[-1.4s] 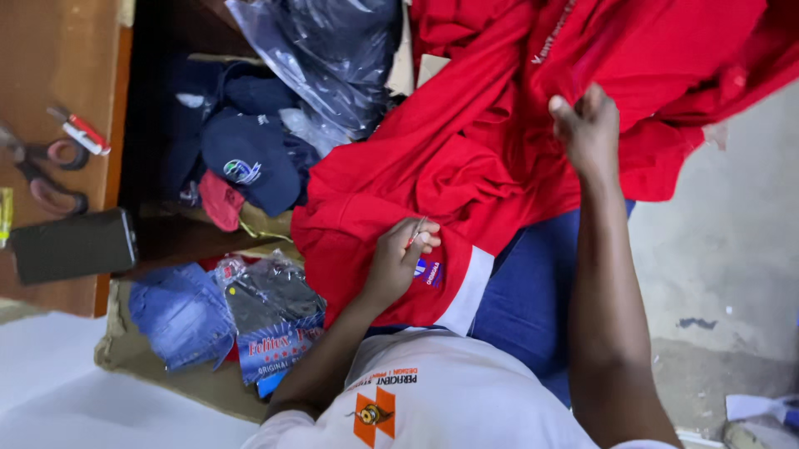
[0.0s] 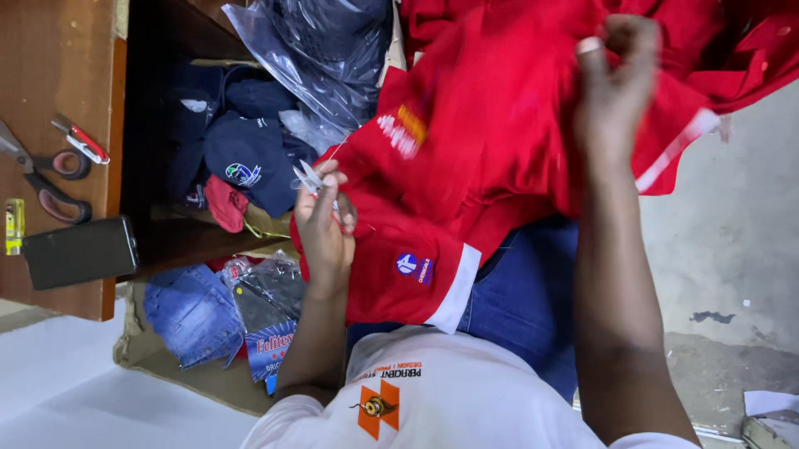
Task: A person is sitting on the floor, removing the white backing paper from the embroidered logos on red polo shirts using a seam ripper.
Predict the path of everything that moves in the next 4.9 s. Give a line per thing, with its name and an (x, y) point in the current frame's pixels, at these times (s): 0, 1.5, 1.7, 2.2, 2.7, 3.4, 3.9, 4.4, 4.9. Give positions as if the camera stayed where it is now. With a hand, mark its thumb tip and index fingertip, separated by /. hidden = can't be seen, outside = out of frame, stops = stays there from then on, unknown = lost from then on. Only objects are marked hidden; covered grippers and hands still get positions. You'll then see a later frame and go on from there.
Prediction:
red polo shirt: (524, 118) (467, 165) (453, 161) (442, 165) (431, 178) (435, 180) (445, 186) stops
small thread snips: (312, 182) hidden hidden (336, 247) (342, 265) (413, 303) stops
left hand: (329, 178)/(332, 165) (381, 223)/(384, 224) (352, 220)/(353, 221) (360, 224)/(348, 224) (370, 242)/(358, 236) (418, 315)/(414, 286) (418, 309)/(422, 286) stops
right hand: (591, 45)/(607, 26) (438, 279)/(455, 249) (469, 261)/(501, 253) (465, 261)/(496, 225) (440, 301)/(437, 261) (448, 277)/(447, 265) (459, 283)/(458, 270) stops

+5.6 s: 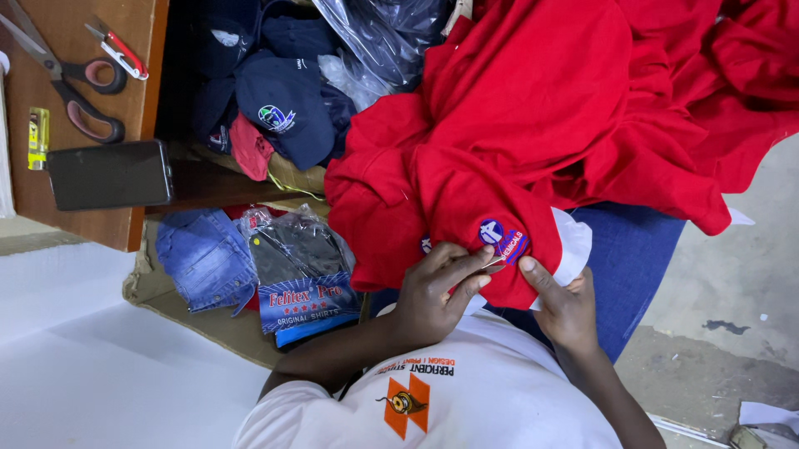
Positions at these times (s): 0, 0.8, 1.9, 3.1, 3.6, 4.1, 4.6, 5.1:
right hand: (522, 258)/(522, 240) (526, 259)/(534, 225) (530, 267)/(531, 229) (537, 263)/(541, 221) (536, 262)/(538, 226) (537, 261)/(537, 221) stops

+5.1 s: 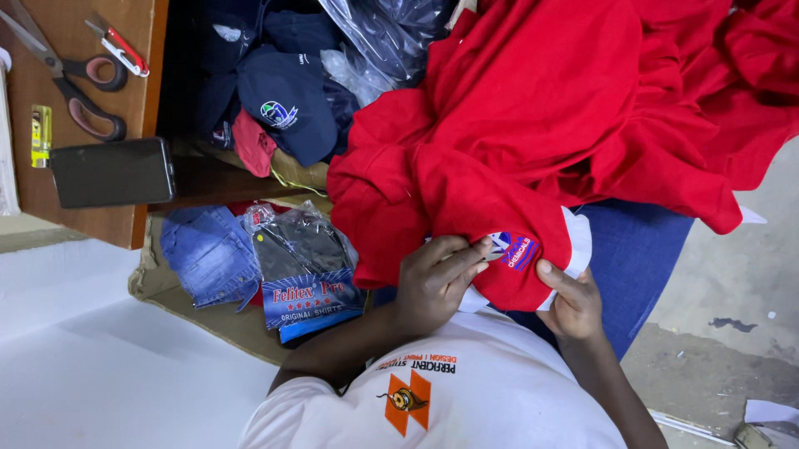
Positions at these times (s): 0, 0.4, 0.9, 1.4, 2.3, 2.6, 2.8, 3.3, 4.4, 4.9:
red polo shirt: (527, 156) (526, 156) (537, 158) (535, 155) (529, 137) stops
small thread snips: (488, 254) (491, 256) (501, 274) (504, 278) (457, 241) (458, 241) (458, 240) (460, 243) (486, 250) (491, 259)
left hand: (484, 261)/(487, 248) (487, 264)/(498, 248) (496, 282)/(503, 267) (497, 289)/(506, 266) (492, 243)/(493, 218) (483, 231)/(487, 232) (486, 236)/(485, 219) (478, 235)/(479, 241) (477, 261)/(485, 234) (486, 270)/(493, 245)
right hand: (537, 263)/(543, 218) (539, 268)/(546, 221) (536, 260)/(542, 235) (537, 267)/(549, 255) (526, 255)/(534, 231) (517, 256)/(526, 228) (517, 256)/(525, 229) (516, 257)/(525, 227) (533, 267)/(544, 237) (527, 248)/(536, 228)

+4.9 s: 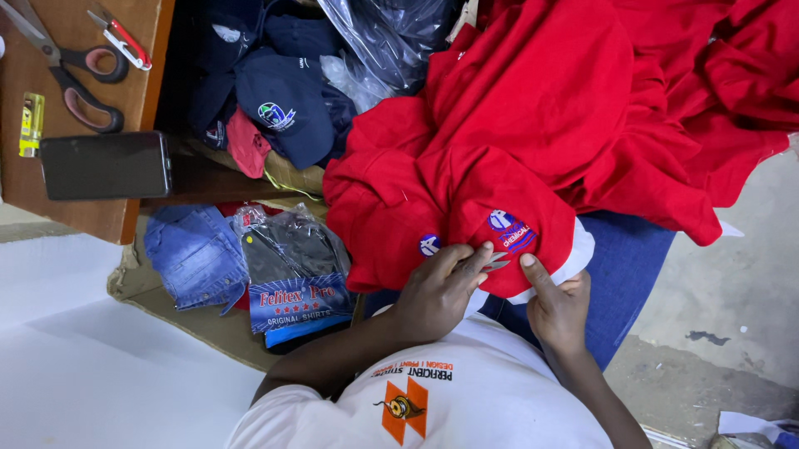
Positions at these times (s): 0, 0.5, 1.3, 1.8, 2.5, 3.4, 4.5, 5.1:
red polo shirt: (531, 152) (529, 153) (528, 154) (530, 154) (528, 153) (534, 157) (569, 130) (590, 126)
small thread snips: (491, 263) (492, 264) (492, 265) (490, 262) (490, 260) (431, 219) (485, 170) (577, 131)
left hand: (485, 274)/(493, 249) (486, 274)/(491, 252) (484, 277)/(491, 250) (480, 278)/(490, 246) (485, 271)/(489, 244) (455, 230)/(447, 237) (505, 179)/(505, 163) (590, 141)/(587, 140)
right hand: (525, 253)/(533, 234) (523, 272)/(531, 261) (523, 270)/(533, 255) (513, 261)/(525, 240) (519, 260)/(534, 240) (479, 283)/(487, 247) (532, 241)/(539, 234) (597, 257)/(648, 217)

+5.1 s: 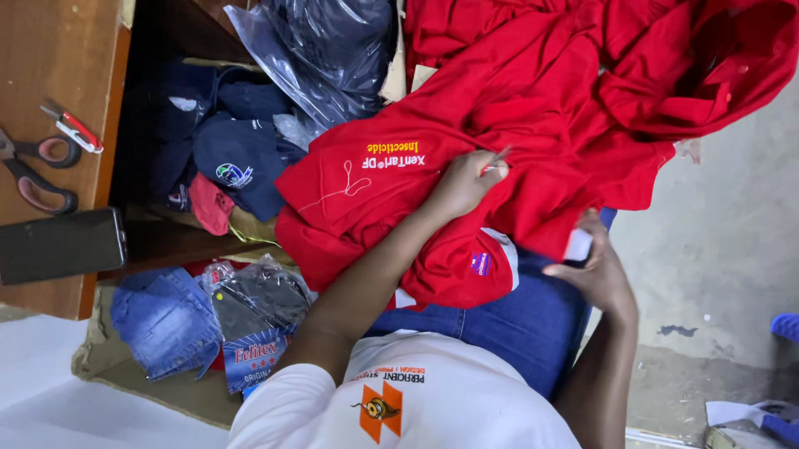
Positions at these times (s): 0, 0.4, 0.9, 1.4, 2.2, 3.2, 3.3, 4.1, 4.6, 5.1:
red polo shirt: (506, 156) (509, 156) (499, 164) (493, 171) (469, 170) stops
small thread snips: (493, 162) (465, 208) (455, 208) (467, 267) (469, 286) (470, 287) (469, 288) (433, 284) (439, 295) (371, 224)
left hand: (505, 170)/(504, 169) (489, 203)/(500, 193) (466, 215)/(483, 200) (471, 284)/(467, 237) (465, 306)/(468, 276) (462, 305)/(468, 275) (462, 306)/(469, 276) (456, 291)/(460, 293) (463, 295)/(468, 295) (367, 222)/(375, 213)
right hand: (536, 270)/(574, 227) (712, 181)/(699, 154) (565, 279)/(541, 258) (499, 275)/(509, 246) (492, 271)/(505, 252) (492, 269)/(504, 254) (492, 269)/(505, 254) (484, 282)/(492, 265) (479, 289)/(486, 269) (498, 284)/(511, 259)

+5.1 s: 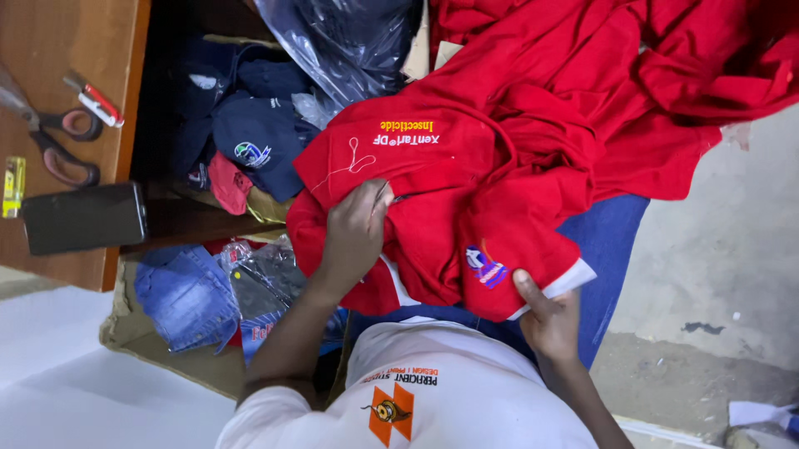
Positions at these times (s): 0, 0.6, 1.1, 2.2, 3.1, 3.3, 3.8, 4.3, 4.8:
small thread snips: (390, 200) (484, 268) (484, 268) (487, 269) (486, 270) (474, 264) (483, 275) (456, 262) (482, 267)
left hand: (386, 197)/(395, 188) (480, 287)/(488, 260) (476, 286)/(487, 257) (476, 286)/(491, 256) (480, 283)/(491, 257) (466, 274)/(484, 249) (477, 265)/(488, 259) (469, 262)/(474, 250) (485, 272)/(482, 262)

